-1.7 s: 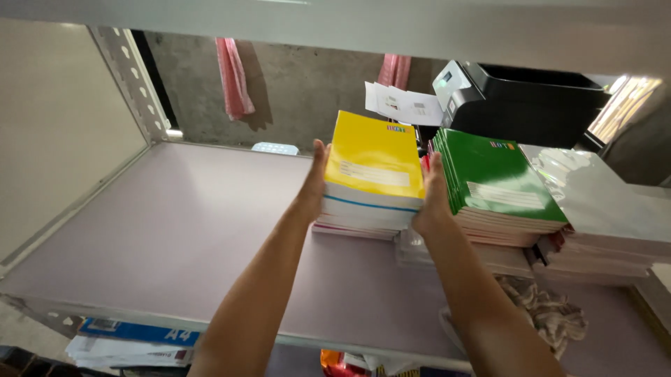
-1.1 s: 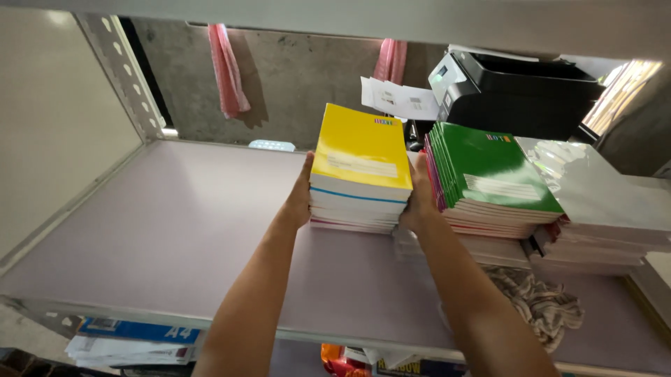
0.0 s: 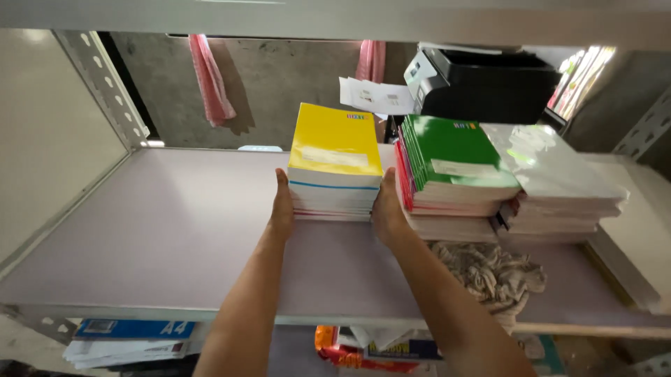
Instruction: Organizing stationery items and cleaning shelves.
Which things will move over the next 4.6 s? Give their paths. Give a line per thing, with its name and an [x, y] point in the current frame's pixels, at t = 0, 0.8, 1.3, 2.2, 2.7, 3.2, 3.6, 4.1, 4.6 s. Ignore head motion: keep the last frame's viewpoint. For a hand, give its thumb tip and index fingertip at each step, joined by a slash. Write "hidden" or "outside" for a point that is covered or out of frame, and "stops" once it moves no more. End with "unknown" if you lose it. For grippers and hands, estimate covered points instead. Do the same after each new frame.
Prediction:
stack of notebooks with yellow cover: [334, 162] [364, 157] [364, 157] [364, 157] [364, 157] hidden hidden hidden hidden
striped cleaning cloth: [493, 274] [344, 272] [290, 287] [223, 238] [166, 174] outside outside outside outside
left hand: [276, 172]/[299, 167] [266, 175]/[279, 172] [197, 319]/[185, 285] outside unknown
right hand: [394, 169]/[368, 171] [331, 293]/[334, 257] [280, 314]/[276, 280] [234, 245]/[236, 222] [160, 176]/[171, 164] [10, 308]/[17, 278] outside outside outside

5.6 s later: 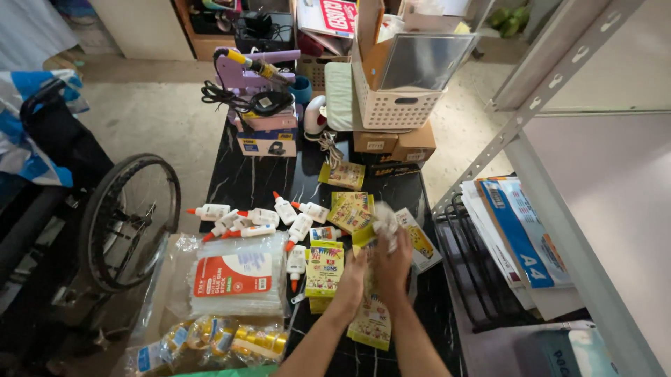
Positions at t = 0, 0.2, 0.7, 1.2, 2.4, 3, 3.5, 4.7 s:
striped cleaning cloth: [386, 225] [380, 246] [387, 230] [401, 246] [391, 244] [421, 277] [441, 275] [392, 226]
yellow crayon box: [367, 257] [360, 235] [389, 280] [389, 292] [378, 296] [327, 355] [316, 372] [316, 372]
yellow crayon box: [371, 323] [371, 323] [371, 323] [371, 323] [371, 323] [371, 323] [382, 308] [360, 259]
left hand: [359, 247]/[368, 240] [351, 240]/[370, 240] [368, 249]/[378, 242] [389, 268]/[405, 276] [365, 270]/[368, 260] [317, 353]/[317, 331] [380, 324]/[360, 297] [366, 276]/[362, 249]
right hand: [373, 241]/[381, 230] [369, 264]/[382, 244] [405, 248]/[381, 242] [430, 241]/[415, 242] [418, 259]/[395, 250] [456, 273]/[441, 260] [461, 280]/[445, 273] [380, 232]/[383, 231]

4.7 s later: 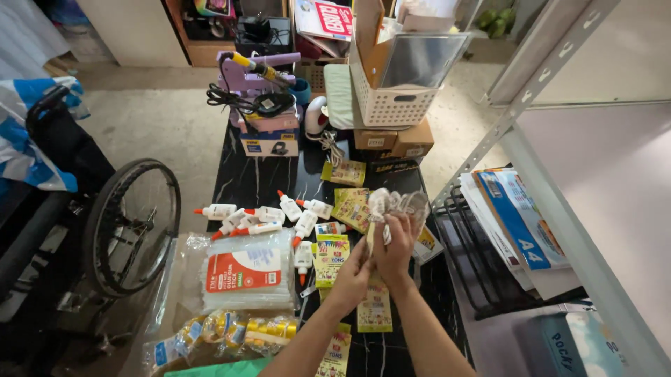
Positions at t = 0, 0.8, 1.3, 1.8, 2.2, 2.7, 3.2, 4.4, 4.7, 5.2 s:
striped cleaning cloth: [397, 212] [387, 248] [389, 252] [402, 235] [382, 265] [404, 279] [408, 298] [400, 230] [412, 235] [389, 239]
yellow crayon box: [371, 239] [353, 251] [358, 244] [365, 245] [334, 274] [331, 337] [324, 355] stops
yellow crayon box: [374, 307] [374, 307] [374, 307] [374, 307] [374, 307] [374, 307] [378, 291] [372, 255] [373, 257] [358, 236]
left hand: [374, 260]/[369, 236] [349, 246]/[349, 230] [350, 244]/[356, 237] [363, 246]/[355, 230] [336, 292]/[329, 268] [324, 356]/[315, 328] [373, 302]/[374, 294] [376, 258]/[377, 242] [378, 260]/[380, 244] [365, 252]/[362, 238]
right hand: [386, 218]/[389, 217] [390, 252]/[370, 242] [393, 255]/[376, 240] [390, 241]/[389, 235] [390, 242]/[389, 245] [421, 258]/[423, 260] [423, 287]/[415, 292] [392, 244]/[402, 231] [387, 251]/[397, 232] [385, 260]/[377, 246]

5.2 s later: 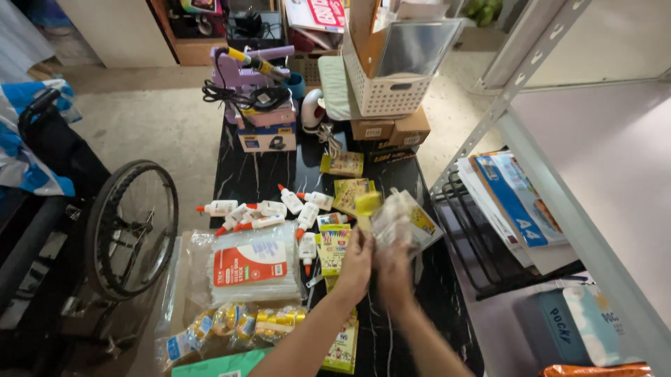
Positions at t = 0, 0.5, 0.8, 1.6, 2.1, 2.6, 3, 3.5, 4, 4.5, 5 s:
striped cleaning cloth: [393, 222] [393, 259] [406, 202] [384, 231] [373, 258] [376, 260] [363, 260] [382, 212] [393, 209] [395, 233] [364, 262]
yellow crayon box: [366, 218] [377, 227] [390, 244] [359, 232] [330, 301] [340, 321] stops
yellow crayon box: [334, 249] [334, 249] [334, 249] [334, 249] [334, 249] [334, 249] [330, 240] [357, 222] [372, 214] [365, 204] [365, 214]
left hand: [370, 236]/[366, 223] [357, 227]/[357, 214] [376, 234]/[386, 229] [347, 226]/[357, 231] [328, 301]/[319, 300] [335, 279]/[322, 271] [331, 253]/[324, 247] [362, 243]/[357, 224] [372, 245]/[368, 221] [364, 215]/[356, 203] [377, 229]/[358, 215]
right hand: [391, 242]/[382, 230] [412, 223]/[391, 219] [406, 219]/[389, 219] [391, 239]/[373, 231] [375, 238]/[376, 234] [383, 237]/[382, 233] [377, 242]/[369, 242] [376, 218]/[376, 211] [388, 212]/[394, 202] [390, 229]/[388, 221] [384, 240]/[372, 234]

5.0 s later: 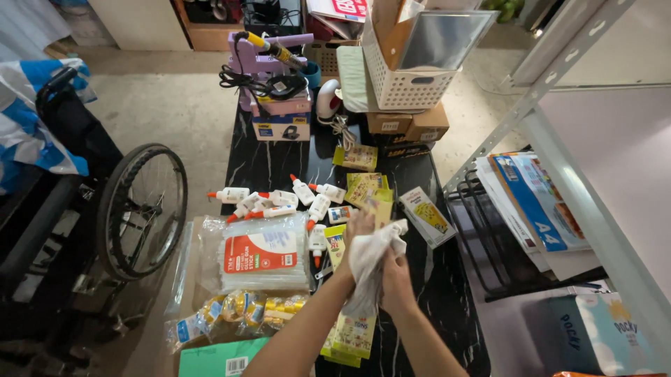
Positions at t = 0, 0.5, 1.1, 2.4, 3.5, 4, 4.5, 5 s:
striped cleaning cloth: [371, 260] [426, 273] [389, 312] [361, 232] [390, 206] [386, 272] [373, 261] [404, 268]
yellow crayon box: [380, 212] [400, 265] [384, 321] stops
yellow crayon box: [335, 245] [335, 245] [335, 245] [341, 231] [363, 217] [386, 236] [364, 227] [352, 308]
left hand: [387, 227]/[367, 211] [385, 277]/[379, 264] [351, 303]/[325, 295] [354, 258]/[352, 243] [363, 229]/[361, 221] [361, 231]/[374, 235] [351, 218]/[351, 226] [336, 288]/[328, 274]
right hand: [394, 238]/[380, 231] [434, 244]/[435, 237] [389, 284]/[387, 276] [352, 247]/[359, 226] [378, 215]/[373, 204] [414, 217]/[392, 210] [386, 239]/[370, 240] [415, 232]/[407, 235]

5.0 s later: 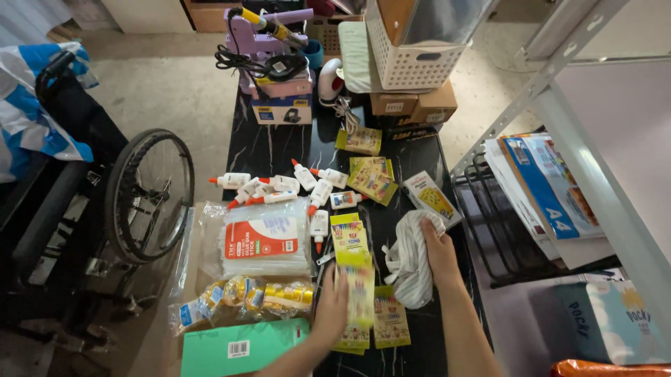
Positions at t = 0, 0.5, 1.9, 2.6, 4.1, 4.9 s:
striped cleaning cloth: [412, 257] [399, 257] [400, 210] [403, 220] [405, 224] [404, 227]
yellow crayon box: [358, 296] [353, 316] [353, 316] [353, 316] hidden hidden
yellow crayon box: [349, 237] [349, 237] [384, 225] [397, 274] [354, 324] [354, 324]
yellow crayon box: hidden hidden [353, 242] [353, 242] [388, 218] [384, 225]
left hand: [342, 276]/[334, 261] [348, 266]/[331, 241] [392, 239]/[384, 215] [391, 259]/[395, 272] [374, 224]/[391, 222] [371, 234]/[395, 229]
right hand: [425, 221]/[416, 223] [407, 222]/[405, 233] [401, 216]/[399, 207] [448, 192]/[430, 195] [392, 220]/[410, 198] [403, 229]/[411, 215]

